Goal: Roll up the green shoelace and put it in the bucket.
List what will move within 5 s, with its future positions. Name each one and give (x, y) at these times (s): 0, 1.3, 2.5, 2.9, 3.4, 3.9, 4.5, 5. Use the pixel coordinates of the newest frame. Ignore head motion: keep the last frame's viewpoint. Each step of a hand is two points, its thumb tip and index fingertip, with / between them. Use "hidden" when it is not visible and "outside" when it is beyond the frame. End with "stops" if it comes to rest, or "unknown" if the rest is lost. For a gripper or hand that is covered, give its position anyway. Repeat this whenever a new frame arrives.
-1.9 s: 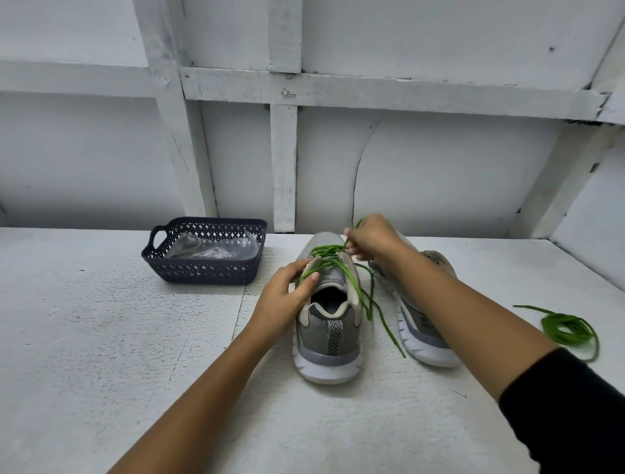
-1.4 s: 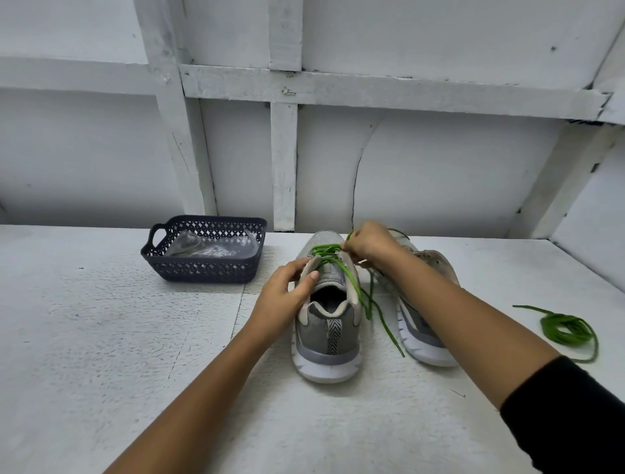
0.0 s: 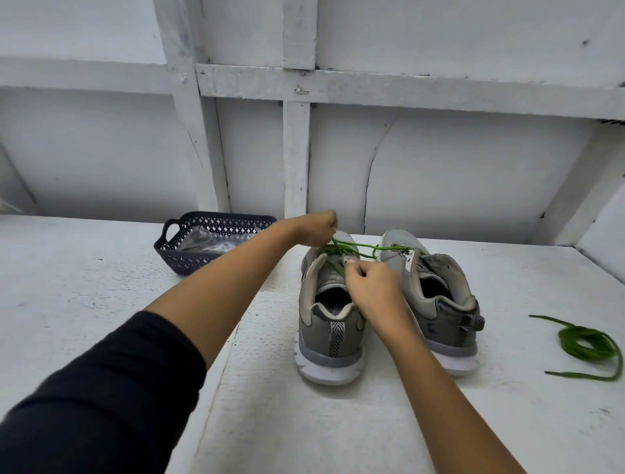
left hand: (328, 227)/(332, 230) (318, 232)/(321, 236) (308, 206)/(311, 211) (316, 241)/(312, 252) (285, 184)/(287, 194) (323, 244)/(318, 247) (264, 254)/(287, 260) (315, 243)/(313, 243)
right hand: (352, 259)/(360, 285) (353, 258)/(362, 287) (352, 259)/(362, 287) (352, 258)/(360, 287) (352, 258)/(362, 287) (352, 258)/(360, 286) (372, 236)/(372, 241) (354, 237)/(363, 244)

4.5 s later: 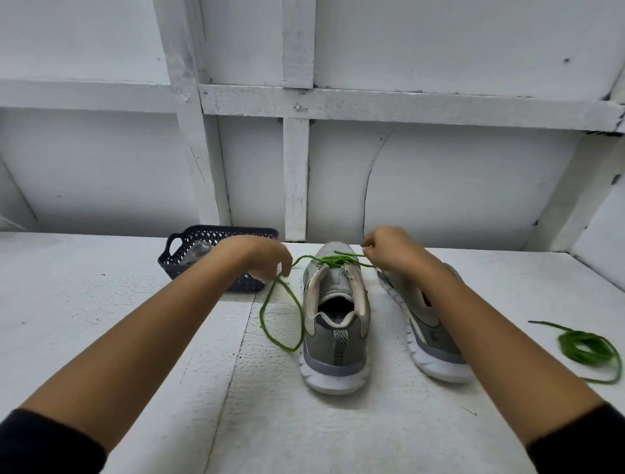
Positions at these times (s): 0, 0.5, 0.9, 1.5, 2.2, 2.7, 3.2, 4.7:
left hand: (267, 267)/(289, 272) (317, 255)/(315, 255) (329, 253)/(322, 260) (327, 269)/(321, 266) (327, 272)/(323, 268) (326, 273)/(329, 264) stops
right hand: (372, 246)/(372, 251) (355, 248)/(364, 254) (362, 257)/(358, 269) (355, 261)/(353, 266) (355, 263)/(350, 268) (356, 244)/(353, 252) (425, 259)/(423, 260) (406, 290)/(395, 294)

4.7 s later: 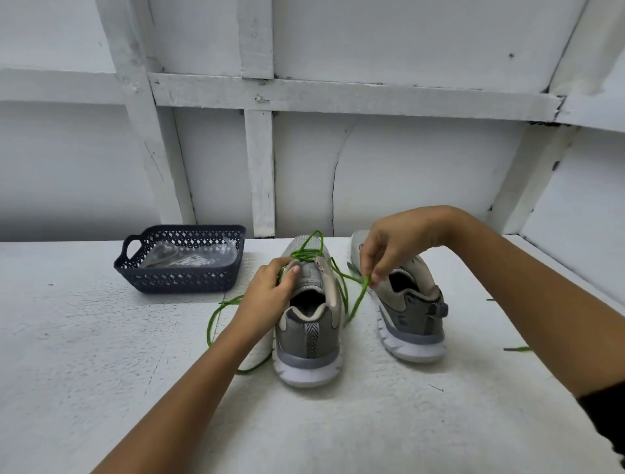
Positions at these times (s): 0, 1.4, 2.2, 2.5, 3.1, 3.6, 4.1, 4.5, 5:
left hand: (296, 265)/(301, 262) (296, 266)/(300, 262) (296, 265)/(301, 261) (296, 265)/(301, 261) (294, 266)/(299, 262) (295, 266)/(300, 261) (297, 265)/(300, 262) (281, 251)/(288, 257) (294, 256)/(293, 256)
right hand: (374, 279)/(364, 284) (339, 218)/(336, 224) (322, 252)/(330, 260) (350, 191)/(347, 203) (345, 193)/(344, 205) (354, 170)/(351, 184) (330, 247)/(329, 251) (350, 211)/(344, 219) (319, 260)/(321, 262)

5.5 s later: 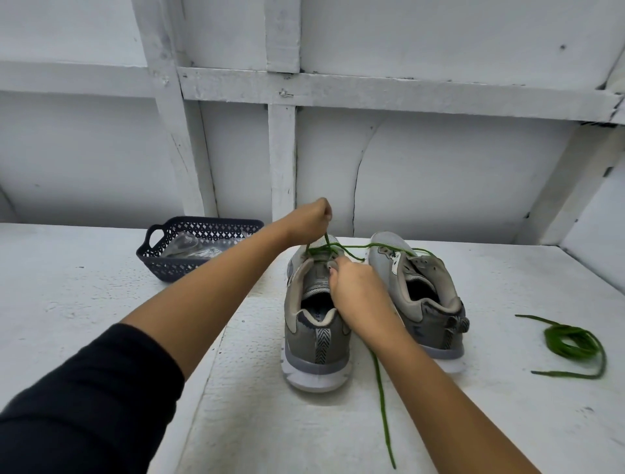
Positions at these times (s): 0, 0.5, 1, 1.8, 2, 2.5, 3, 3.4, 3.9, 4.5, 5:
left hand: (324, 215)/(325, 218) (303, 250)/(303, 252) (307, 233)/(305, 232) (307, 233)/(300, 247) (306, 250)/(301, 250) (280, 186)/(278, 193) (292, 239)/(285, 245) (281, 234)/(272, 227) (308, 253)/(311, 255) stops
right hand: (338, 267)/(337, 260) (331, 263)/(334, 261) (332, 263)/(335, 261) (333, 263)/(333, 259) (333, 262)/(333, 258) (333, 262)/(335, 262) (333, 262)/(334, 262) (334, 243)/(340, 270) (339, 249)/(339, 250) (350, 243)/(343, 245) (350, 221)/(346, 222)

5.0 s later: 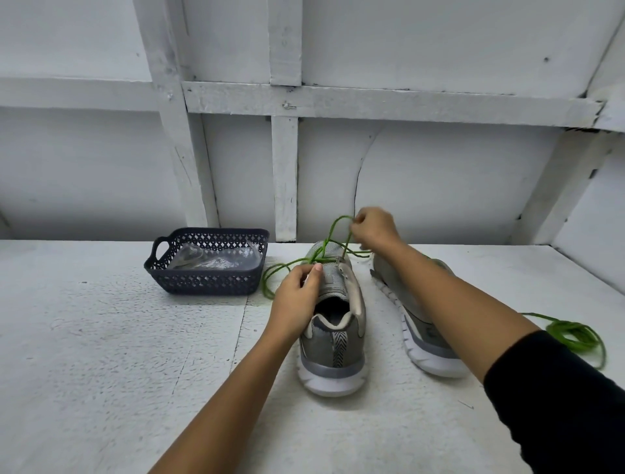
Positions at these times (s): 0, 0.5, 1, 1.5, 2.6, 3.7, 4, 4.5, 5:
green shoelace: (323, 253) (323, 253) (326, 253) (329, 253) (337, 249) (350, 252) stops
left hand: (318, 262)/(320, 267) (318, 262)/(320, 266) (320, 262)/(322, 268) (319, 263)/(323, 269) (318, 263)/(321, 268) (310, 260)/(309, 265) (312, 194)/(315, 198) (317, 249)/(308, 262) (300, 192)/(307, 199)
right hand: (356, 227)/(351, 228) (352, 236)/(350, 241) (342, 252)/(345, 259) (342, 247)/(350, 257) (355, 229)/(355, 243) (347, 271)/(340, 277) (349, 272)/(343, 285) (347, 272)/(355, 292) (353, 270)/(350, 287)

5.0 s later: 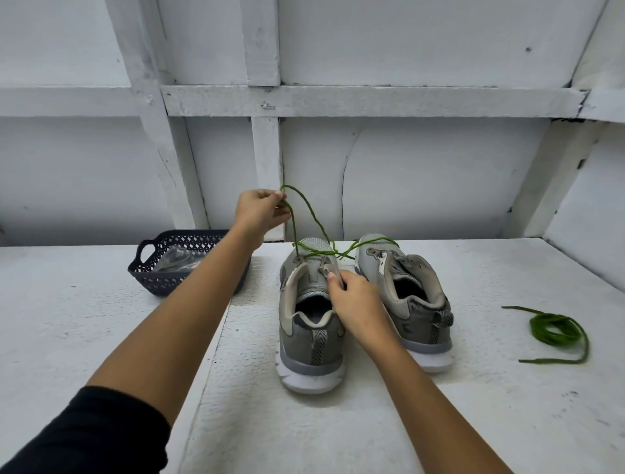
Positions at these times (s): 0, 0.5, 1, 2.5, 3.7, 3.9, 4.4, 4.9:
green shoelace: (327, 252) (326, 254) (292, 248) (283, 225) (295, 221) (288, 227) (299, 215) (286, 210)
left hand: (280, 193)/(286, 199) (297, 257)/(288, 266) (239, 171)/(237, 170) (267, 189)/(273, 191) (292, 170)/(309, 159) (290, 193)/(310, 187) (310, 181)/(338, 182) (283, 191)/(304, 194)
right hand: (331, 268)/(329, 285) (328, 268)/(329, 279) (332, 266)/(337, 273) (333, 267)/(336, 274) (293, 245)/(298, 264) (294, 217)/(301, 232) (306, 198)/(307, 211) (310, 167)/(312, 187)

